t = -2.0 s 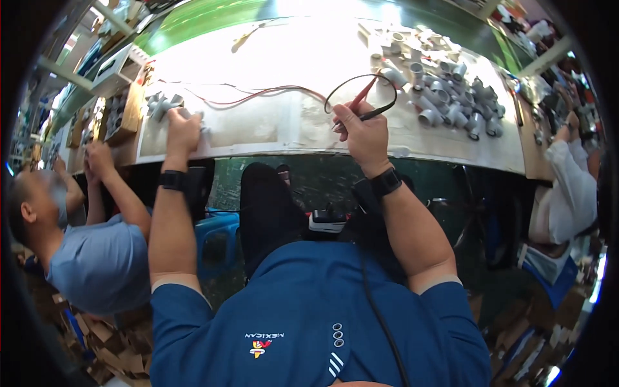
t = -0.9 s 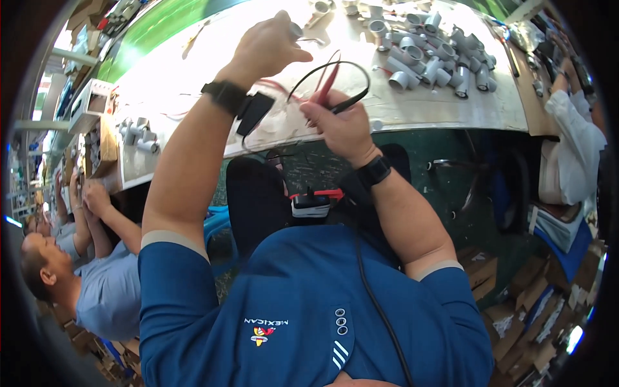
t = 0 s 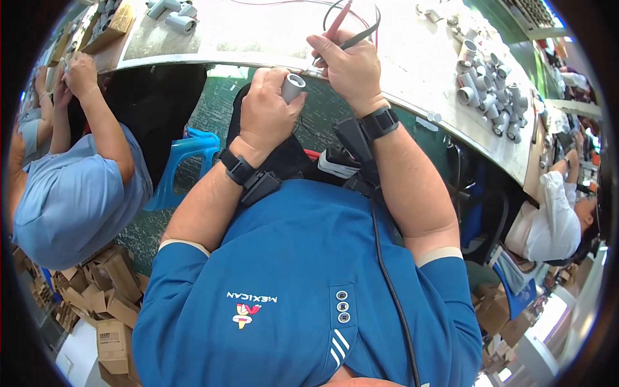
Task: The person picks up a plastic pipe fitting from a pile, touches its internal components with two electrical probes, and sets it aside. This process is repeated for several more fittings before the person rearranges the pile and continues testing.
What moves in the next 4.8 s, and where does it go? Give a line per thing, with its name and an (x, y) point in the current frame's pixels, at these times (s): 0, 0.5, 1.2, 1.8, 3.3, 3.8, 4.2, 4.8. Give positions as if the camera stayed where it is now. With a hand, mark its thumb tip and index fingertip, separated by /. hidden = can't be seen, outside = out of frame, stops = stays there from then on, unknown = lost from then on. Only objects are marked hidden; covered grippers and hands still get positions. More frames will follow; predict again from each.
red and black test probes: (336, 39) (329, 39) (305, 40) (304, 41) (391, 68) (396, 71) (393, 57) (356, 48)
gray plastic T fitting: (292, 87) (291, 86) (288, 84) (284, 84) (221, 12) stops
gray plastic T fitting: hidden hidden (426, 10) (426, 10) (426, 10) (406, 1) (307, 15) (305, 51)
left hand: (302, 93)/(291, 77) (302, 92)/(291, 75) (290, 89)/(279, 74) (291, 87)/(276, 73) outside (399, 10)/outside (326, 28)/(317, 26) (325, 62)/(304, 51)
right hand: (312, 39)/(314, 44) (303, 42)/(309, 47) (287, 46)/(297, 50) (286, 48)/(296, 49) (370, 67)/(371, 70) (375, 69)/(374, 73) (367, 51)/(364, 58) (334, 42)/(336, 52)

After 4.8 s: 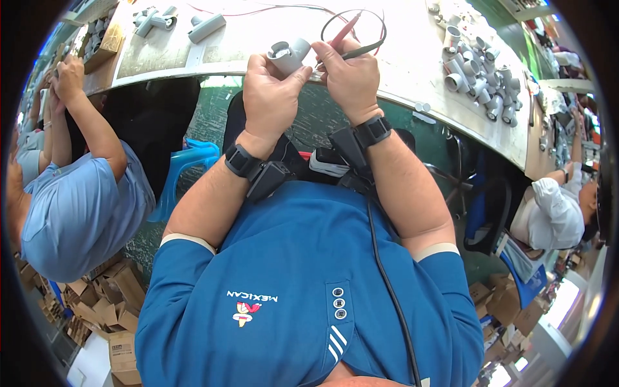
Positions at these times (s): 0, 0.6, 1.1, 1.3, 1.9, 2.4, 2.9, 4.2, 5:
red and black test probes: (339, 48) (336, 54) (334, 54) (334, 54) (333, 54) (371, 47) (396, 63) (338, 48) (338, 51)
gray plastic T fitting: (288, 56) (286, 63) (283, 64) (283, 64) (281, 63) (245, 42) hidden (225, 26) (225, 26)
gray plastic T fitting: outside outside outside outside outside outside outside (298, 75) (299, 71)
left hand: (308, 66)/(287, 57) (307, 72)/(285, 65) (305, 73)/(284, 65) (306, 73)/(285, 65) (302, 69)/(282, 63) (250, 47)/(242, 42) outside (284, 73)/(302, 81) (283, 67)/(303, 76)
right hand: (316, 44)/(320, 55) (311, 51)/(320, 58) (310, 52)/(317, 57) (310, 52)/(317, 57) (309, 52)/(316, 57) (349, 39)/(346, 46) (376, 60)/(375, 65) (315, 48)/(318, 54) (313, 50)/(319, 54)

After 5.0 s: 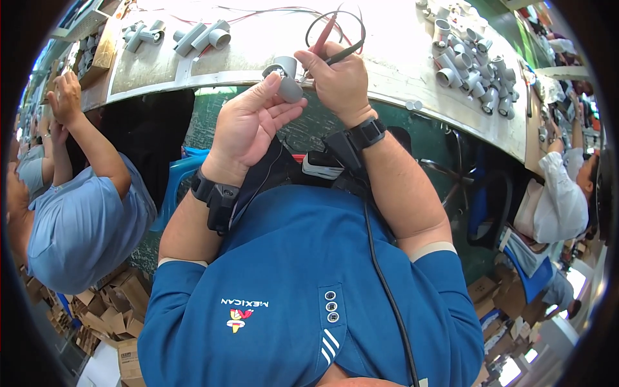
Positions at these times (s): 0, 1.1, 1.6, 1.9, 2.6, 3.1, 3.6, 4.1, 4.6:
red and black test probes: (323, 53) (321, 55) (328, 60) (324, 58) (352, 61) (395, 79) (382, 114) (367, 111) (334, 85)
gray plastic T fitting: (283, 77) (283, 76) (287, 78) (280, 76) (216, 40) (205, 29) (205, 29) (205, 29) hidden
bunch of gray plastic fittings: hidden hidden hidden hidden (459, 70) (459, 70) (457, 75) (405, 48) (316, 13)
left hand: (267, 75)/(290, 82) (268, 76)/(291, 80) (277, 80)/(297, 82) (275, 78)/(293, 79) (226, 53)/(211, 34) (325, 19)/outside (450, 89)/(485, 96) (409, 59)/(429, 49) (358, 14)/outside
right hand: (298, 55)/(304, 58) (296, 57)/(306, 60) (305, 58)/(312, 64) (303, 57)/(308, 60) (331, 60)/(336, 68) (378, 78)/(382, 84) (370, 116)/(375, 115) (355, 116)/(364, 113) (339, 99)/(346, 92)

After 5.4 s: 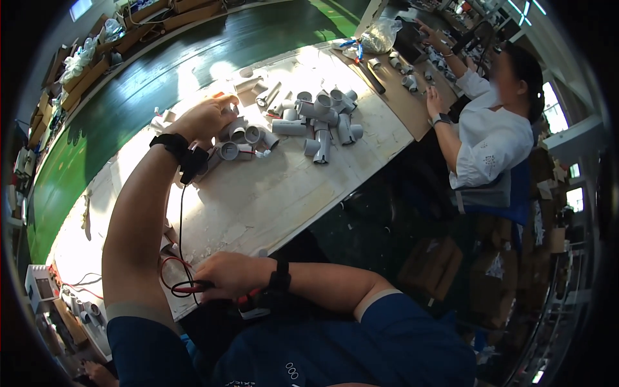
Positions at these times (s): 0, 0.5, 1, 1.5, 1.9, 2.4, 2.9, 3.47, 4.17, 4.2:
red and black test probes: (197, 286) (206, 278) (211, 292) (212, 280) (211, 269) (211, 315) (216, 323) (168, 283) (167, 290) (167, 290)
gray plastic T fitting: hidden hidden hidden hidden hidden (90, 228) (131, 283) (181, 334) (188, 335) (188, 335)
left hand: (236, 115)/(238, 106) (225, 148)/(221, 130) (271, 100)/(268, 94) (205, 134)/(198, 120) (171, 154)/(166, 148) (86, 194)/(98, 212) (127, 258)/(132, 251) (184, 318)/(172, 307) (178, 322)/(186, 312) (178, 321)/(186, 311)
right hand: (206, 301)/(209, 289) (208, 293)/(211, 282) (207, 305)/(208, 293) (210, 294)/(210, 284) (206, 289)/(207, 278) (209, 334)/(214, 327) (217, 336)/(219, 333) (158, 292)/(162, 290) (159, 303)/(163, 297) (159, 302)/(163, 296)

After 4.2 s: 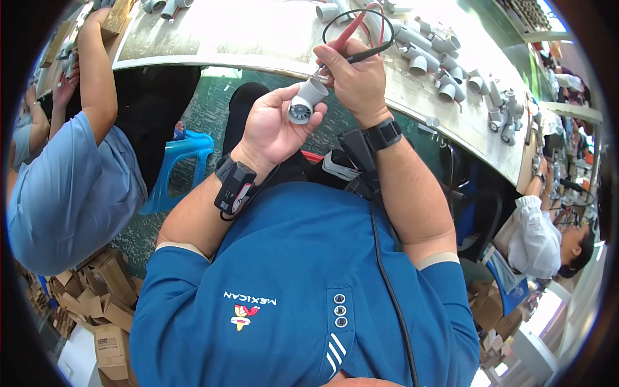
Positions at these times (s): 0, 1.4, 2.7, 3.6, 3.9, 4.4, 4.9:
red and black test probes: (342, 51) (337, 49) (389, 52) (356, 47) (325, 42) (303, 42) (299, 48)
gray plastic T fitting: (307, 100) (299, 97) (182, 14) stops
gray plastic T fitting: (333, 11) (333, 11) (333, 11) (297, 103) (290, 103) (260, 91) (257, 91)
left hand: (292, 85)/(317, 85) (288, 81)/(313, 83) outside (299, 125)/(305, 93) (288, 126)/(296, 93) (256, 116)/(258, 76) (252, 110)/(255, 74)
right hand: (317, 48)/(321, 51) (313, 50)/(317, 50) (371, 42)/(366, 45) (334, 42)/(331, 45) (302, 42)/(303, 45) (279, 50)/(285, 49) (275, 56)/(282, 53)

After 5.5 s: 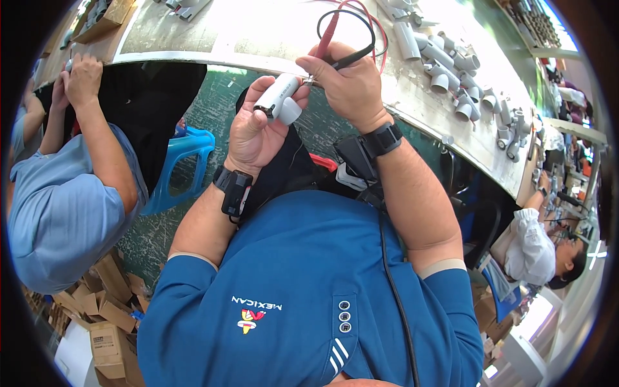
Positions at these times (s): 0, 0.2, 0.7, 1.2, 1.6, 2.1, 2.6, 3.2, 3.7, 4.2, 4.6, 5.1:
red and black test probes: (327, 56) (328, 58) (327, 60) (329, 59) (326, 59) (353, 50) (341, 56) (339, 58) (340, 61) (343, 57) (401, 67) (393, 71)
gray plastic T fitting: (278, 98) (282, 100) (287, 103) (288, 101) (287, 101) (304, 97) (300, 99) (298, 99) (299, 95) (299, 91) (202, 7) outside
left hand: (261, 116)/(274, 77) (267, 119)/(278, 79) (274, 122)/(284, 82) (278, 121)/(287, 81) (275, 118)/(286, 79) (301, 121)/(301, 76) (294, 121)/(294, 79) (284, 111)/(291, 79) unknown
right hand: (300, 62)/(308, 62) (299, 61)/(311, 65) (301, 65)/(309, 64) (304, 64)/(310, 63) (302, 65)/(308, 64) (327, 49)/(330, 48) (316, 60)/(321, 57) (315, 61)/(320, 58) (314, 64)/(321, 59) (316, 60)/(321, 57) (381, 57)/(379, 60) (372, 63)/(373, 66)

